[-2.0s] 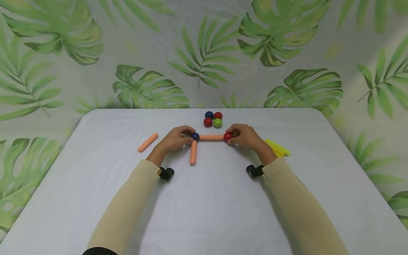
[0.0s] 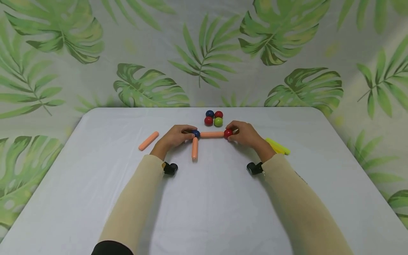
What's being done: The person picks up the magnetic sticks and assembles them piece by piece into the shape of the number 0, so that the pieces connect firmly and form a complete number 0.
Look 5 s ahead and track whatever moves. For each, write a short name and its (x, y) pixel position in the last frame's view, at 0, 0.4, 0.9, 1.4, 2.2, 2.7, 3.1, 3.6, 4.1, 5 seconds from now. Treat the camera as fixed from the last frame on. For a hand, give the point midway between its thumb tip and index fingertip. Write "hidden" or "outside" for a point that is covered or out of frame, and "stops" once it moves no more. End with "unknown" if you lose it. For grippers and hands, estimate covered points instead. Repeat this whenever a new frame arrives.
green magnetic ball: (218, 122) (218, 122) (218, 122) (218, 122) (222, 124) (232, 122) (230, 133) (222, 149) (212, 163) (199, 166)
right hand: (229, 134) (229, 133) (229, 134) (224, 120) (225, 122) (232, 122) (232, 131) (222, 149) (213, 163) (201, 164)

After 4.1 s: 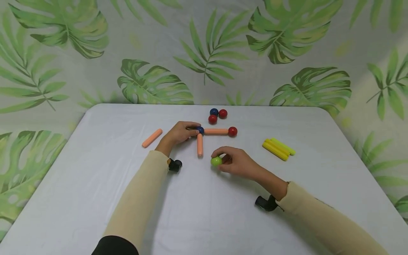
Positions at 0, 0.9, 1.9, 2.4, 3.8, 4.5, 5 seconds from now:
green magnetic ball: (216, 162) (203, 165) (200, 156) stops
left hand: (203, 128) (202, 128) (202, 124) (202, 122) (157, 129) (161, 131) (161, 136)
right hand: (217, 162) (205, 164) (203, 156) (202, 154) (234, 123) (231, 125) (232, 126)

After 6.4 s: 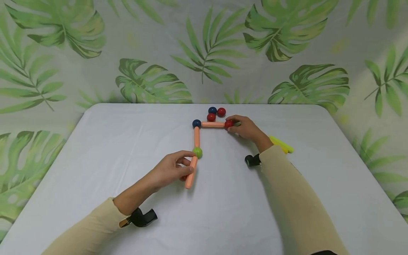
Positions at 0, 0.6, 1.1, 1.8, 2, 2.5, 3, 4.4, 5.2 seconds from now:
orange magnetic stick: (191, 172) (197, 171) (198, 168) (199, 166) (198, 166) (195, 167) stops
left hand: (198, 162) (201, 162) (200, 160) (201, 158) (200, 159) (197, 158) (197, 159) (198, 148) (198, 148)

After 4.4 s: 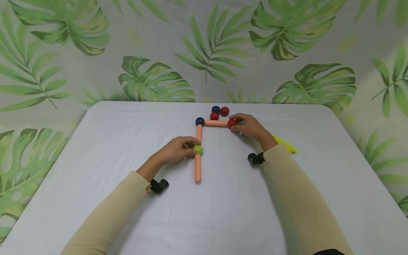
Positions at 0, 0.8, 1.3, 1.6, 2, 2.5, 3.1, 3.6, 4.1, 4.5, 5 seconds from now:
orange magnetic stick: (198, 168) (198, 168) (198, 168) (198, 168) (198, 168) (198, 168) (204, 162) stops
red magnetic ball: (214, 116) (214, 116) (214, 116) (214, 116) (217, 112) (223, 149) (223, 175) (217, 180) (208, 180) (203, 181) (201, 181)

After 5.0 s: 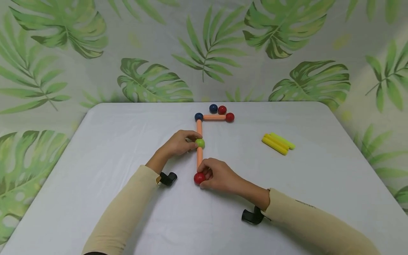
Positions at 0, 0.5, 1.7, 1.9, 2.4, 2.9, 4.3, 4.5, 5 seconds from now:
yellow magnetic stick: (274, 146) (274, 146) (274, 146) (270, 144) (267, 149) (257, 159) (241, 167) (237, 169) (223, 174)
left hand: (203, 142) (202, 141) (199, 179) stops
right hand: (203, 179) (201, 178) (270, 143) (276, 144) (272, 151) (260, 160) (243, 167) (238, 170) (223, 176)

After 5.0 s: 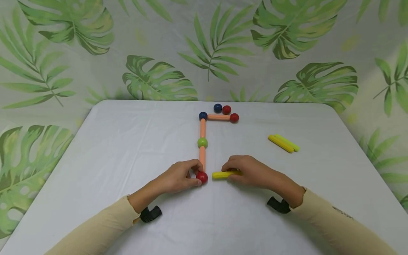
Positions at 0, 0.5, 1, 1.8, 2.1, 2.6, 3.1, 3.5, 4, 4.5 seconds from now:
red magnetic ball: (226, 110) (226, 110) (226, 110) (226, 110) (226, 110) (227, 110) (236, 110) (238, 112) (244, 112) (251, 129)
right hand: (227, 176) (222, 179) (222, 179) (234, 135) (235, 125) (229, 106) (239, 109) (241, 111) (246, 111) (252, 128)

